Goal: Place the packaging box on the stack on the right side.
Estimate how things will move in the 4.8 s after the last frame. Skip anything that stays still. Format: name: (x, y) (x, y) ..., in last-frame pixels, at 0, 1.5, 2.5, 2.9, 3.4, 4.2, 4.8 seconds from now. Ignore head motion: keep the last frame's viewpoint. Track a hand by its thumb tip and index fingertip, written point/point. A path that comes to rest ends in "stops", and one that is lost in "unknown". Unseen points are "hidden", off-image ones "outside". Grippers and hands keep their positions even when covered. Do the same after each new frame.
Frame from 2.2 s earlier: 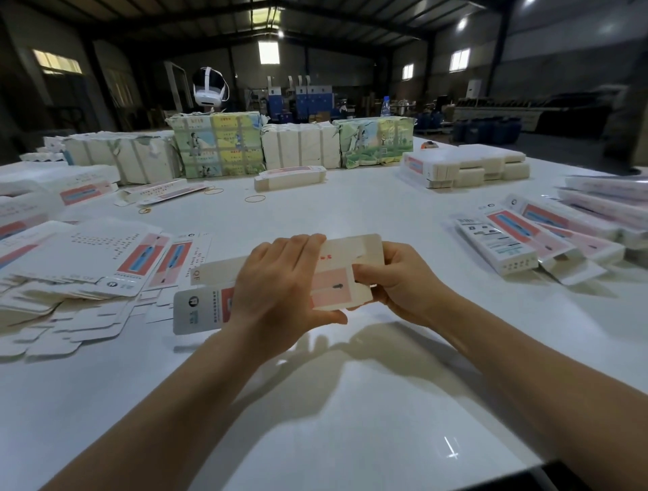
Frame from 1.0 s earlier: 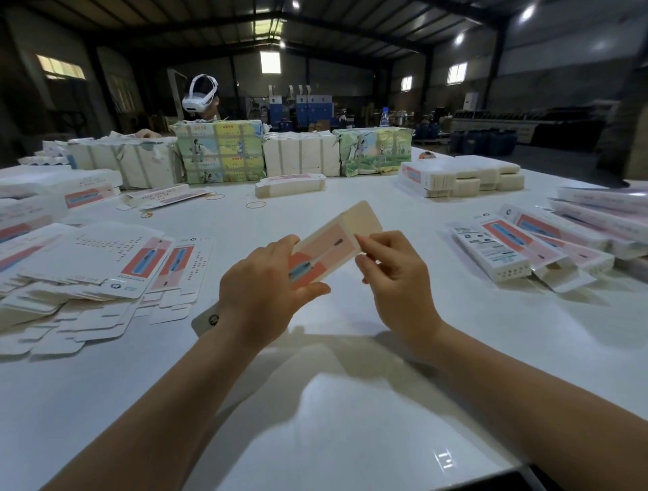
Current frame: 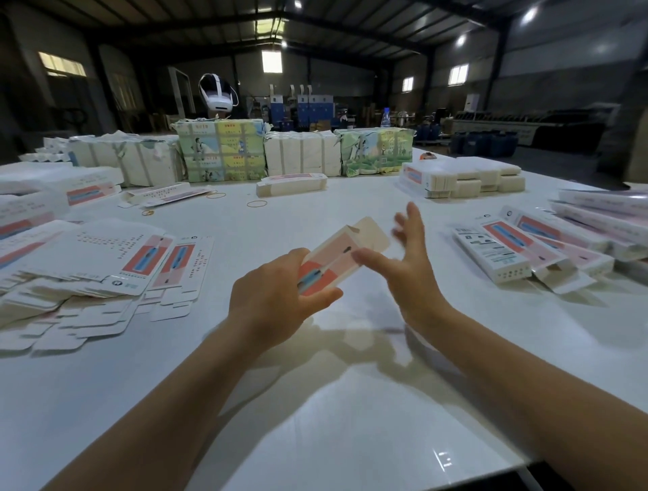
white and pink packaging box: (300, 275) (286, 290) (287, 301) (272, 292) (362, 190) (592, 224) (592, 224)
left hand: (339, 284)/(315, 255) (333, 296)/(304, 253) (344, 301)/(317, 257) (325, 296)/(300, 259) unknown
right hand: (348, 251)/(398, 205) (371, 253)/(349, 254) (365, 256)/(367, 276) (352, 263)/(346, 254) (392, 226)/(392, 192) (426, 217)/(416, 209) (328, 292)/(317, 288)

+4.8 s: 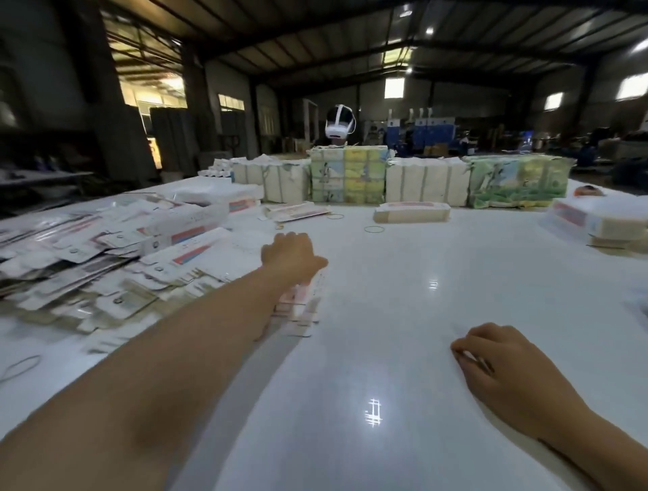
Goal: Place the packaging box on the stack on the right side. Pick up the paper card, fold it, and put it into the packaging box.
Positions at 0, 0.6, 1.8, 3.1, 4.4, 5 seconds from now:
white and pink packaging box: (253, 258) (265, 259) (418, 336) (416, 309) (416, 326) (409, 332)
left hand: (324, 261)/(301, 257) (275, 264)/(258, 231) (470, 388)/(451, 291) (454, 342)/(417, 281) (459, 363)/(430, 301) (456, 354)/(427, 298)
right hand: (459, 348)/(445, 340) (458, 354)/(445, 348) (489, 339)/(478, 310) (521, 318)/(505, 300) (480, 343)/(488, 282) (487, 319)/(537, 268)

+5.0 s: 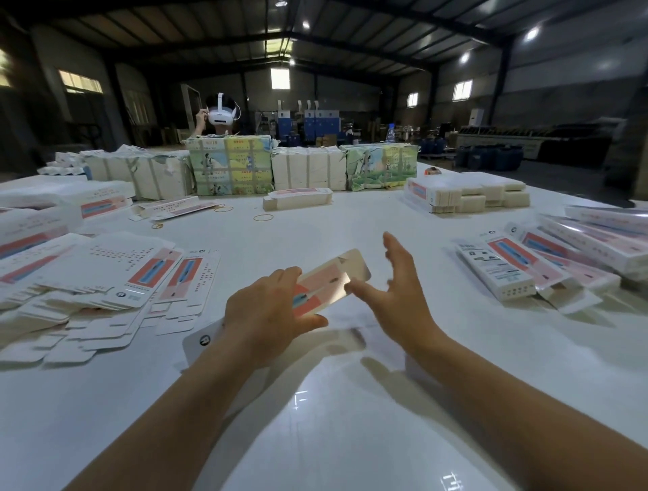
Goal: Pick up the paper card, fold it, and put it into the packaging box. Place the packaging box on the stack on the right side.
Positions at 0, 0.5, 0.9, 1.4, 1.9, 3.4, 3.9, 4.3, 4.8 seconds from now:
white and pink packaging box: (286, 302) (272, 314) (271, 311) (277, 309) (277, 308) (314, 303) (604, 196) (624, 215) (583, 216)
left hand: (329, 313)/(303, 270) (327, 308)/(303, 276) (325, 305)/(303, 267) (330, 308)/(307, 265) (312, 335)/(297, 283) (321, 322)/(304, 278) unknown
right hand: (348, 278)/(380, 231) (338, 291)/(335, 288) (343, 279)/(337, 275) (348, 272)/(345, 270) (359, 278)/(345, 279) (328, 322)/(321, 268) (596, 212)/(604, 201) (601, 224)/(609, 207) (347, 308)/(345, 309)

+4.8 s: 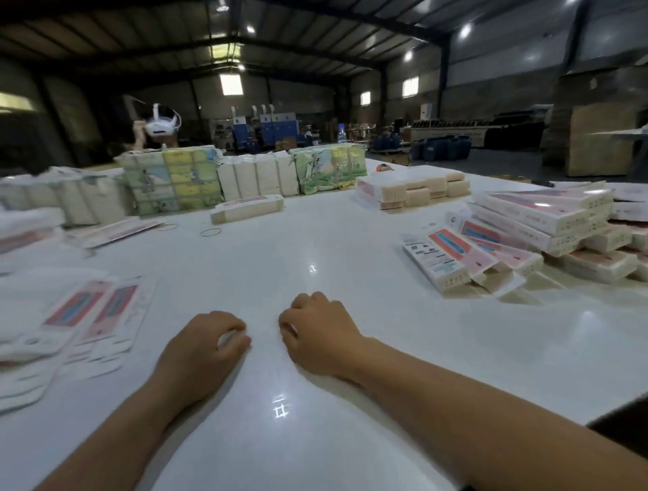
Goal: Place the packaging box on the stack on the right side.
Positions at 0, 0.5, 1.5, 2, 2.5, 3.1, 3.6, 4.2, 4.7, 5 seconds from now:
white and pink packaging box: (43, 306) (43, 306) (149, 266) (239, 321) (241, 319) (210, 330) (213, 323) (207, 319) (200, 327) (197, 329)
left hand: (243, 335)/(245, 328) (116, 280)/(103, 278) (122, 262)/(125, 254) (205, 318)/(215, 310) (274, 342)/(253, 271) (280, 351)/(248, 278) (271, 340)/(244, 290) (273, 323)/(243, 268) (275, 324)/(247, 274) (278, 318)/(249, 275)
right hand: (286, 321)/(286, 321) (278, 320)/(270, 317) (278, 319)/(270, 318) (314, 288)/(292, 286) (290, 292)/(284, 292) (275, 300)/(263, 299) (297, 288)/(281, 283) (287, 302)/(273, 297) (279, 309)/(279, 248) (276, 309)/(267, 247)

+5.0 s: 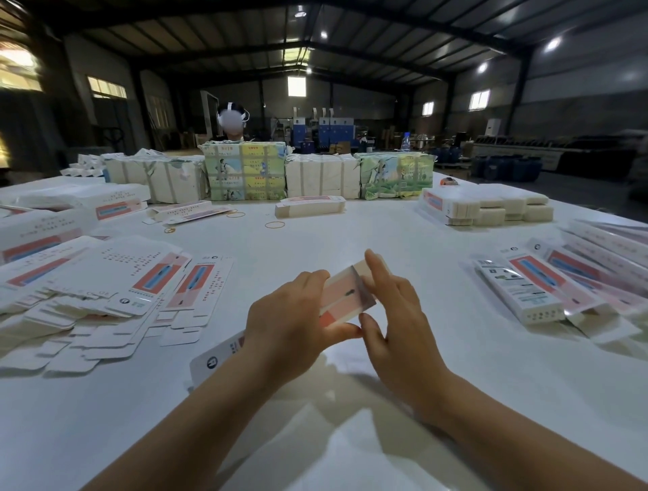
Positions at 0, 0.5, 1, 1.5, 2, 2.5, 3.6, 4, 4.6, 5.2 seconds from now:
white and pink packaging box: (290, 320) (286, 331) (282, 324) (282, 318) (277, 320) (281, 340) (325, 288) (595, 167) (644, 226) (644, 226)
left hand: (363, 324)/(331, 274) (365, 328)/(335, 288) (347, 346)/(323, 289) (346, 346)/(322, 283) (336, 346)/(320, 286) (355, 354)/(326, 299) (320, 315)/(297, 268) unknown
right hand: (358, 314)/(365, 251) (357, 302)/(357, 282) (363, 298)/(356, 274) (371, 293)/(362, 274) (378, 298)/(360, 295) (388, 297)/(383, 308) (376, 313)/(371, 264) outside (593, 186)/(591, 161) (365, 324)/(363, 329)

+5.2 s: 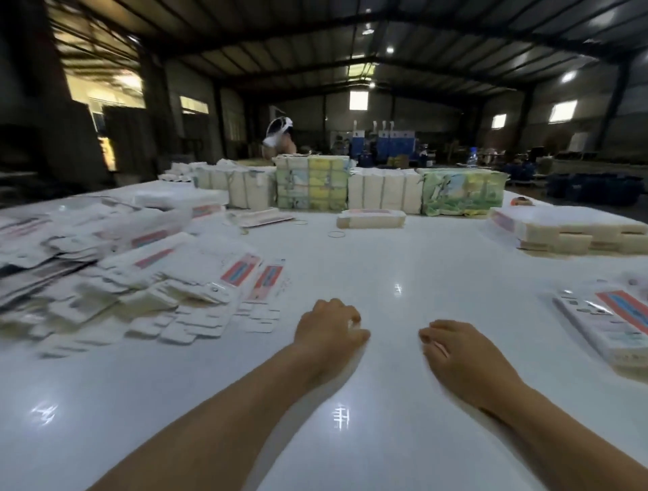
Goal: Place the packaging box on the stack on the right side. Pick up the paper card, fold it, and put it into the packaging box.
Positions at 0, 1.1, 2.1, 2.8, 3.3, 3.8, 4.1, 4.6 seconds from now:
white and pink packaging box: (211, 263) (296, 255) (394, 315) (386, 320) (378, 314) (379, 322) (383, 325) (384, 331)
left hand: (366, 325)/(359, 317) (285, 257)/(285, 250) (440, 352)/(410, 272) (407, 362)/(390, 297) (422, 340)/(389, 277) (417, 346)/(394, 281) (430, 349)/(397, 285) (433, 354)/(407, 292)
right hand: (428, 339)/(425, 345) (425, 345)/(416, 333) (461, 303)/(428, 303) (450, 317)/(440, 323) (446, 317)/(440, 287) (440, 326)/(467, 263) (430, 334)/(445, 279) (431, 326)/(435, 298)

